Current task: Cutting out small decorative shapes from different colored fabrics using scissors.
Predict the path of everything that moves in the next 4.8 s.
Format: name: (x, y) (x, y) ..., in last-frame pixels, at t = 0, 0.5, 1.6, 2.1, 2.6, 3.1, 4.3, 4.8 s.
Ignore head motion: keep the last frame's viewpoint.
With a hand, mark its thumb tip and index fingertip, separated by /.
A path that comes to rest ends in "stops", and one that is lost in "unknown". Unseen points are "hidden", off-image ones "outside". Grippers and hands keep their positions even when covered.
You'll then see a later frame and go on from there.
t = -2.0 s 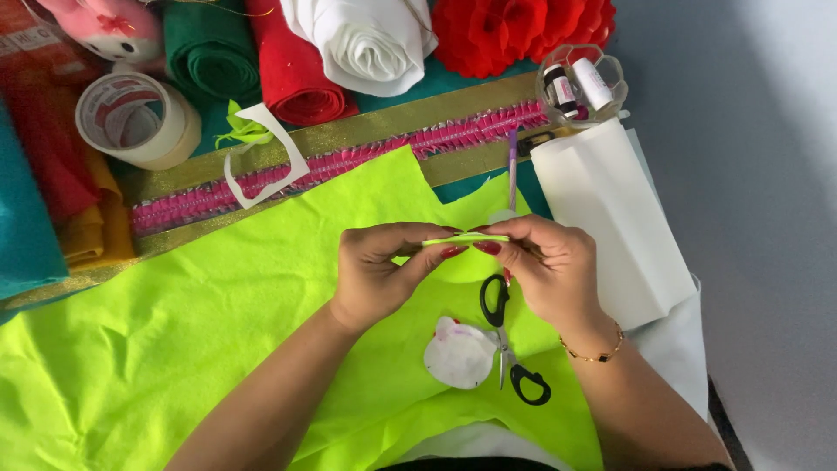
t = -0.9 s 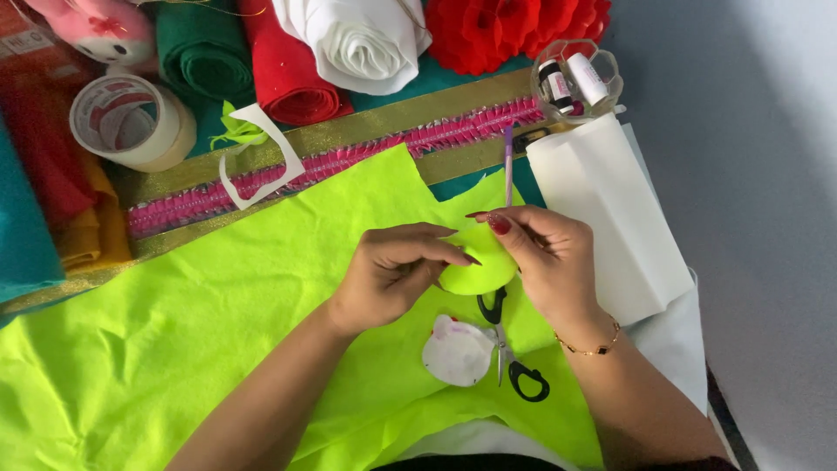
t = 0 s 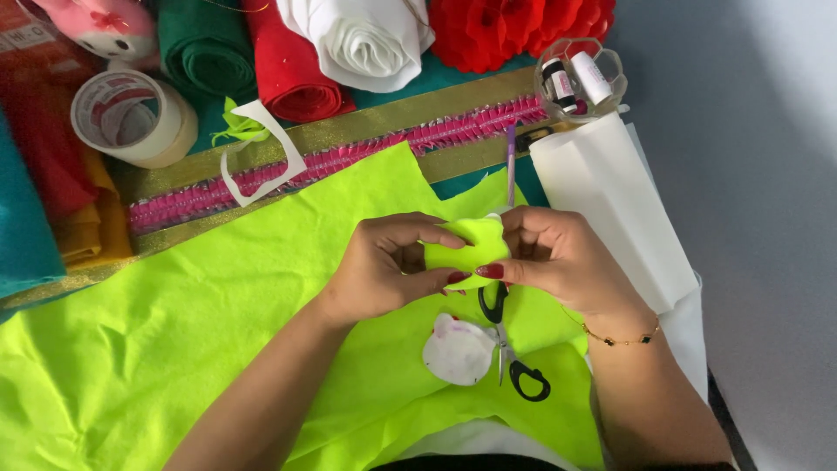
small neon green fabric cutout: (468, 251) (469, 250) (469, 243) (466, 229) (425, 217) (423, 220) (414, 211) (412, 205)
black-handled scissors: (502, 343) (502, 343) (502, 343) (502, 343) (502, 343) (505, 340) (485, 297) (497, 299)
translucent white cutout: hidden hidden (484, 210) (482, 194) (448, 189) (447, 193) (434, 176) hidden
left hand: (456, 275)/(460, 246) (457, 277)/(458, 246) (453, 261)/(468, 249) (454, 255)/(461, 240) (442, 241)/(432, 226) (440, 239)/(439, 222) (426, 227)/(427, 205) (433, 232)/(422, 193)
right hand: (482, 269)/(480, 248) (495, 288)/(486, 256) (490, 259)/(496, 264) (493, 244)/(497, 251) (503, 280)/(499, 272) (521, 306)/(494, 302) (517, 319)/(496, 264) (542, 307)/(532, 289)

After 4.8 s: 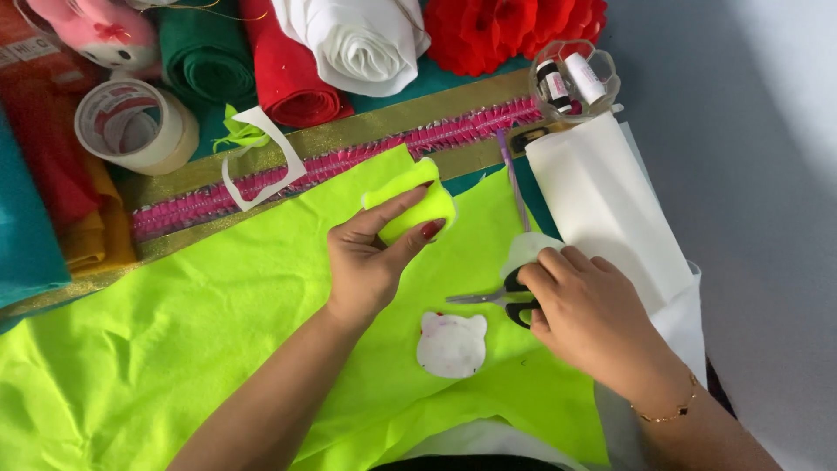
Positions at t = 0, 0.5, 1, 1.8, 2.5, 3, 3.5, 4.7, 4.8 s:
small neon green fabric cutout: (412, 205) (411, 206) (408, 208) (417, 228) (417, 228) (417, 227) (411, 228) stops
black-handled scissors: (498, 297) (504, 291) (505, 280) (466, 273) (470, 275) (471, 274) (470, 274) (473, 280) (475, 281)
left hand: (434, 232)/(422, 194) (434, 227)/(420, 191) (430, 234)/(415, 197) (449, 250)/(431, 218) (452, 254)/(431, 221) (452, 252)/(431, 220) (449, 253)/(428, 222) stops
right hand: (542, 305)/(532, 287) (560, 288)/(549, 283) (495, 308)/(519, 310) (461, 311)/(444, 319) (457, 311)/(467, 320) (459, 311)/(498, 318) (451, 310)/(461, 319) (448, 324)/(470, 329) (451, 325)/(469, 329)

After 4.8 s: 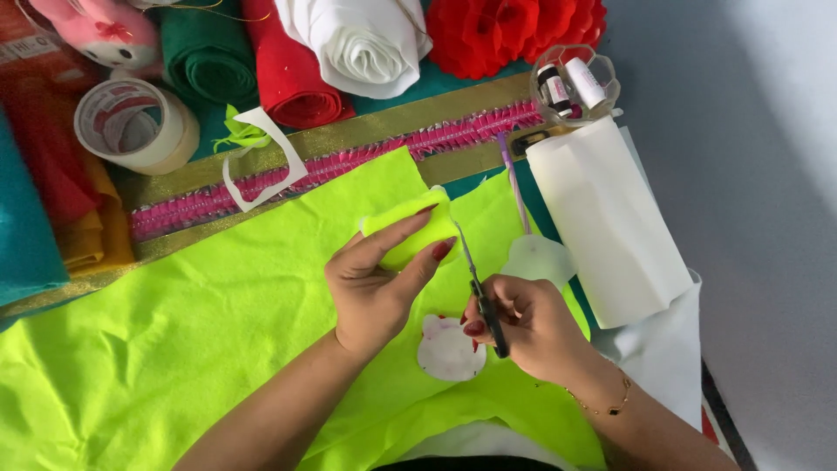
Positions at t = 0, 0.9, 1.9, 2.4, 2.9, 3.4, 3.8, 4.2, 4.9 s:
small neon green fabric cutout: (411, 229) (411, 231) (417, 234) (418, 235) (415, 229) (452, 257) (457, 266) stops
black-handled scissors: (476, 281) (478, 280) (481, 283) (483, 279) (503, 266) (565, 241) (571, 247) (563, 244) (511, 259)
left hand: (449, 254)/(425, 218) (441, 245)/(427, 219) (445, 256)/(430, 225) (446, 254)/(433, 224) (440, 247)/(427, 218) (471, 277)/(469, 245) (474, 288)/(475, 257) stops
right hand: (451, 326)/(469, 329) (467, 331)/(476, 326) (463, 332)/(475, 330) (465, 325)/(478, 323) (478, 296)/(492, 316) (492, 280)/(512, 255) (506, 284)/(519, 263) (508, 272)/(532, 241) (542, 290)/(542, 280)

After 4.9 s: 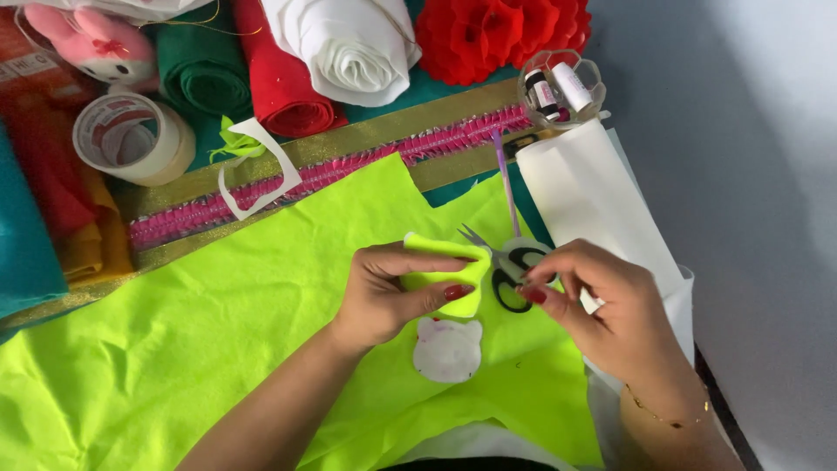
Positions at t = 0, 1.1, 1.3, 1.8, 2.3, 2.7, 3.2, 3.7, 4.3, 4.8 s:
small neon green fabric cutout: (449, 271) (446, 236) (447, 238) (451, 240) (455, 243) (443, 227) (438, 224) (423, 218) (447, 247) (451, 243)
black-handled scissors: (501, 259) (501, 259) (502, 260) (503, 264) (505, 267) (499, 261) (499, 266) (507, 262) (540, 222) (538, 225)
left hand: (462, 295)/(464, 264) (450, 252)/(464, 221) (450, 275)/(462, 245) (451, 262)/(453, 274) (446, 248)/(457, 222) (431, 241)/(444, 230) (444, 248)/(452, 232) (438, 243)/(436, 226) (458, 267)/(450, 233) (451, 259)/(449, 240)
right hand: (531, 290)/(531, 280) (491, 389)/(508, 400) (388, 298)/(400, 314) (266, 150)/(289, 145) (524, 292)/(532, 267) (527, 300)/(539, 271) (521, 302)/(531, 276) (546, 295)/(546, 262) (476, 248)/(505, 214) (476, 248)/(506, 211)

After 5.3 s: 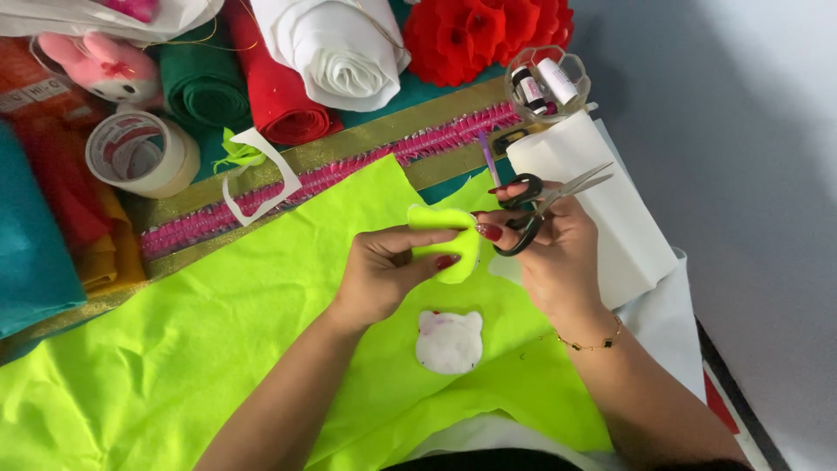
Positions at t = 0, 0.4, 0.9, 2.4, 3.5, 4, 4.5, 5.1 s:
small neon green fabric cutout: (446, 242) (425, 224) (421, 219) (410, 219) stops
black-handled scissors: (544, 204) (484, 256) (460, 279) (447, 275) (440, 274) (445, 275) (446, 279) (644, 211)
left hand: (452, 263)/(453, 232) (443, 247)/(431, 208) (440, 253)/(426, 208) (438, 254)/(422, 215) (435, 258)/(406, 219) (440, 258)/(411, 218) (437, 256)/(409, 217) (431, 242)/(418, 215)
right hand: (483, 228)/(508, 196) (451, 293)/(467, 274) (452, 308)/(436, 304) (434, 306)/(445, 298) (419, 295)/(444, 296) (427, 297)/(447, 296) (423, 302)/(438, 303) (583, 221)/(604, 196)

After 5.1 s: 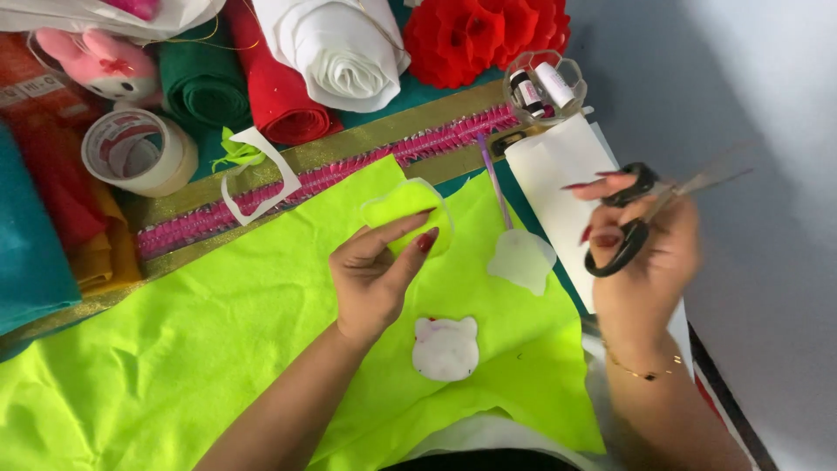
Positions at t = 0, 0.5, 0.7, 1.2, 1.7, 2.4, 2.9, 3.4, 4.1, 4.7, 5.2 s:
small neon green fabric cutout: (411, 218) (397, 202) (401, 206) (428, 234) (432, 249) (457, 227) (445, 213) (433, 206) (419, 213) (403, 210) (407, 212)
black-handled scissors: (660, 203) (476, 267) (481, 265) (481, 265) (481, 265) (481, 265) (481, 265) (481, 265) (481, 265) (482, 265) (484, 276)
translucent white cutout: (429, 196) (416, 183) (419, 185) (434, 232) (440, 248) (455, 215) (451, 212) (518, 208) (468, 228) (448, 233) (448, 233)
left hand: (435, 239)/(422, 212) (399, 222)/(347, 165) (404, 219)/(357, 168) (433, 245)/(425, 261) (427, 261)/(429, 288) (441, 236)/(417, 179) (407, 214)/(442, 216) (415, 214)/(425, 195) (411, 216)/(415, 200) (390, 187)/(400, 193) (410, 210)/(409, 197)
right hand: (587, 218)/(607, 194) (491, 260)/(492, 242) (439, 245)/(453, 238) (568, 168)/(573, 172) (675, 195)/(703, 179) (474, 238)/(470, 241) (459, 249)/(456, 243) (535, 220)/(549, 225) (489, 238)/(478, 241) (522, 299)/(524, 262) (514, 303)/(522, 279)

